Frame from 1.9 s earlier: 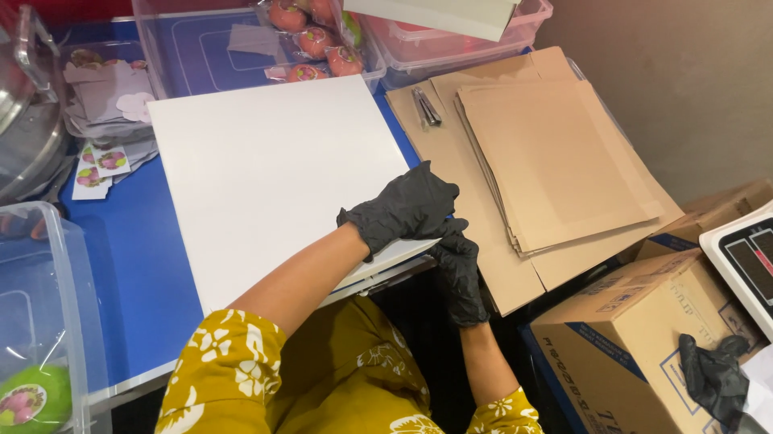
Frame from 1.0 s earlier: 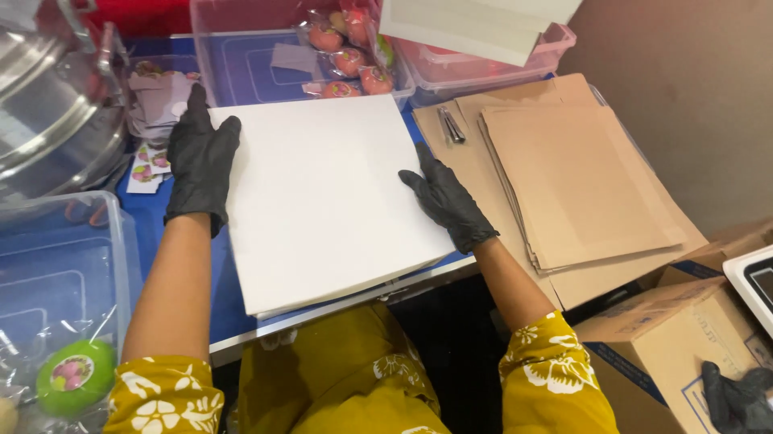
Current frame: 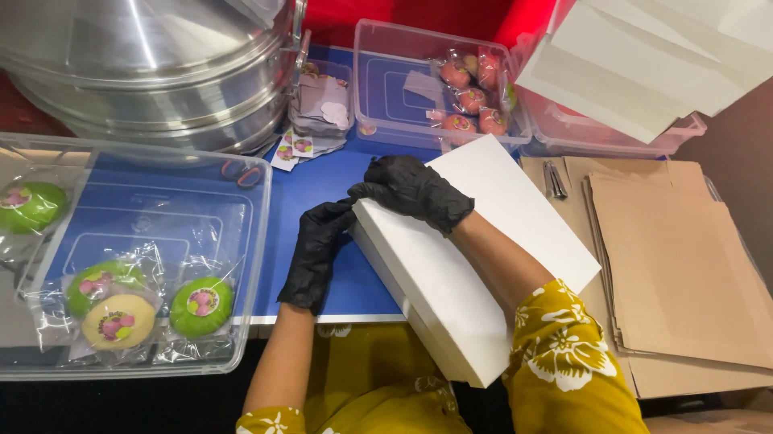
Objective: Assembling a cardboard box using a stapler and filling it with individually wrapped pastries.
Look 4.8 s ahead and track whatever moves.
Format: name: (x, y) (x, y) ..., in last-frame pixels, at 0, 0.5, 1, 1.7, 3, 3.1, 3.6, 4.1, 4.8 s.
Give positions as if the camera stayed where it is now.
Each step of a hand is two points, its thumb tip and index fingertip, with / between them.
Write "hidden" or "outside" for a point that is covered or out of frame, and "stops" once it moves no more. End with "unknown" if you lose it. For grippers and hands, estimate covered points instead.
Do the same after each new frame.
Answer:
white cardboard box: (471, 256) (472, 261) (469, 264) (471, 267) (467, 269) (463, 281) (449, 258) (448, 213) (458, 205)
left hand: (360, 217)/(353, 206) (361, 222)/(357, 214) (350, 218)/(349, 212) (352, 237)/(350, 222) (354, 252)/(352, 241) (354, 268)/(352, 258) (359, 330)/(349, 328) (373, 297)/(364, 289) (375, 266)/(368, 254)
right hand: (357, 190)/(367, 191) (337, 198)/(365, 198) (344, 186)/(371, 194) (336, 206)/(365, 213) (357, 194)/(353, 177) (430, 144)/(429, 129) (402, 144)/(411, 160) (362, 284)/(337, 251) (392, 271)/(360, 229)

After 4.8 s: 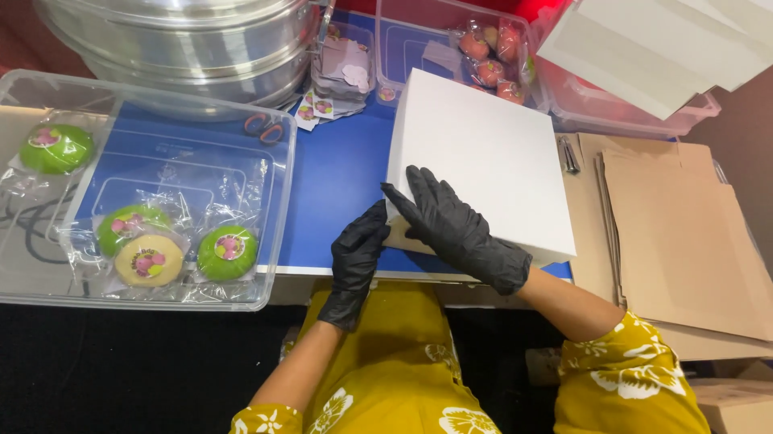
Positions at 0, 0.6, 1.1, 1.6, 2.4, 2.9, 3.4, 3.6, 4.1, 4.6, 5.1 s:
white cardboard box: (478, 169) (479, 173) (481, 173) (482, 172) (479, 173) (489, 185) (492, 198) (493, 205) (491, 204) (496, 213) (497, 213)
left hand: (393, 227)/(387, 216) (389, 222)/(385, 212) (395, 219)/(389, 208) (397, 221)/(391, 207) (368, 218)/(369, 191) (446, 272)/(436, 231) (380, 134)/(378, 131) (374, 150)/(371, 147) (374, 153)/(373, 147) (379, 180)/(369, 167) (398, 196)/(375, 167)
right hand: (409, 234)/(381, 191) (416, 236)/(389, 202) (424, 232)/(398, 194) (410, 226)/(404, 195) (411, 236)/(403, 211) (467, 167)/(469, 139) (380, 109)/(391, 126) (374, 124)/(381, 131) (374, 131)/(385, 132) (372, 144)/(375, 145) (364, 139)/(374, 150)

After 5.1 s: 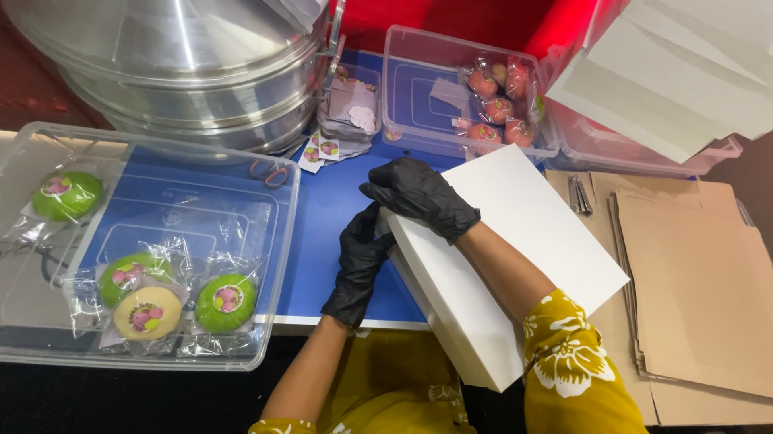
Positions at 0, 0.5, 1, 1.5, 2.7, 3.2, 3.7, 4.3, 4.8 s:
white cardboard box: (502, 263) (503, 264) (500, 266) (499, 267) (493, 302) (489, 257) (489, 246) (493, 224) (496, 224)
left hand: (402, 238)/(379, 207) (397, 232)/(380, 208) (381, 217)/(377, 212) (381, 213)/(378, 212) (383, 298)/(375, 295) (426, 346)/(422, 332) (458, 364)/(450, 311) (425, 298)/(416, 244) (427, 280)/(416, 243)
right hand: (366, 189)/(377, 197) (338, 202)/(341, 180) (371, 199)/(385, 205) (369, 207)/(380, 208) (503, 184)/(508, 199) (410, 163)/(407, 152) (486, 338)/(451, 314) (437, 303)/(430, 281) (434, 294)/(427, 270)

